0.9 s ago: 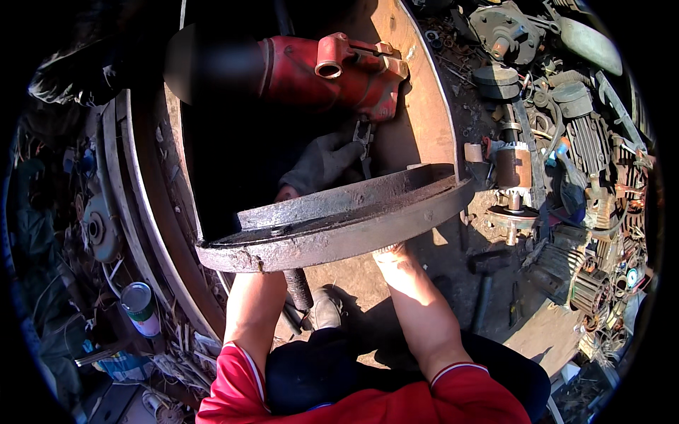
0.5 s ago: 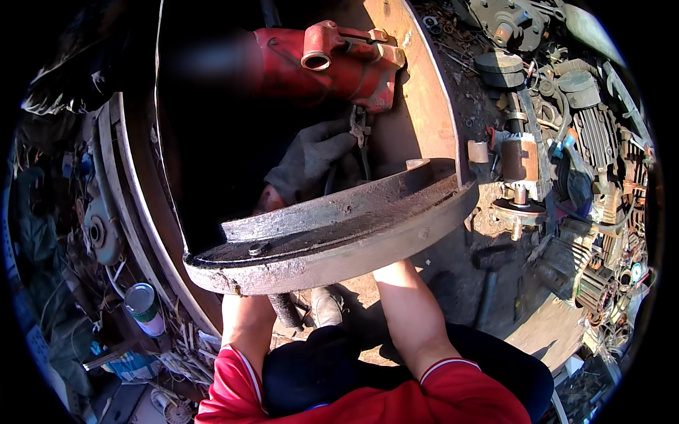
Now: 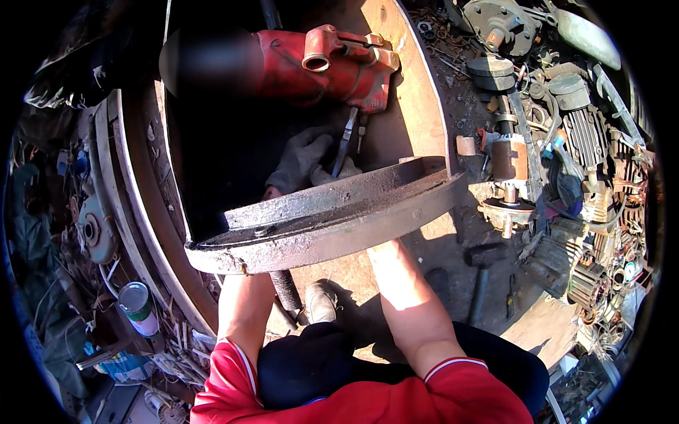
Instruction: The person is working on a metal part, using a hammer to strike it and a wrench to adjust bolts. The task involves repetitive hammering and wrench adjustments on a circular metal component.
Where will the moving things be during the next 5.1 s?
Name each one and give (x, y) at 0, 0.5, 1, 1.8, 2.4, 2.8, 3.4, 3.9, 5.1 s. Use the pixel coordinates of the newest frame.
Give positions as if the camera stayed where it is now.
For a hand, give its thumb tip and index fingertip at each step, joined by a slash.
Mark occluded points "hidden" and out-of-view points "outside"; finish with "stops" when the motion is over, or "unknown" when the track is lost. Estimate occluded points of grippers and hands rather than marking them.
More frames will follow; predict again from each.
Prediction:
dark metal pliers: (345, 143) (359, 243) (413, 253) (404, 249) (423, 262) (452, 260) (443, 259) (444, 266) (437, 259)
left hand: (328, 136)/(333, 131) (361, 106)/(355, 108) (368, 111)/(355, 112) (357, 117)/(348, 104) (364, 131)/(356, 121) (376, 129)/(371, 119) (352, 143)/(340, 131) (350, 135)/(346, 116) (361, 122)/(354, 111)
right hand: (350, 168)/(334, 158) (370, 272)/(366, 261) (424, 275)/(427, 275) (423, 264)/(420, 251) (447, 271)/(445, 264) (468, 267)/(467, 264) (453, 271)/(453, 259) (458, 279)/(454, 263) (456, 261)/(447, 251)

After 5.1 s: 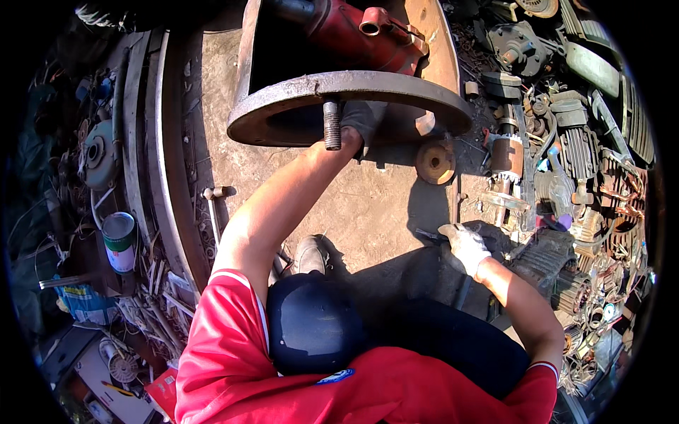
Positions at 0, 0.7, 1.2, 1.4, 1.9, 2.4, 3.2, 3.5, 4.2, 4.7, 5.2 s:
left hand: (392, 94)/(388, 87) (400, 87)/(395, 91) (398, 29)/(383, 13) (400, 30)/(393, 9) (396, 35)/(402, 20) (395, 39)/(399, 19) (305, 79)/(282, 50) (289, 70)/(277, 46) (288, 69)/(268, 47) (283, 64)/(268, 41) (315, 173)/(312, 139)
right hand: (450, 240)/(443, 231) (437, 260)/(436, 247) (432, 272)/(432, 255) (434, 278)/(433, 262) (428, 271)/(429, 255) (472, 203)/(466, 189) (331, 2)/outside (317, 3)/outside (311, 7)/(317, 4) (312, 6)/(323, 3) (309, 3)/outside

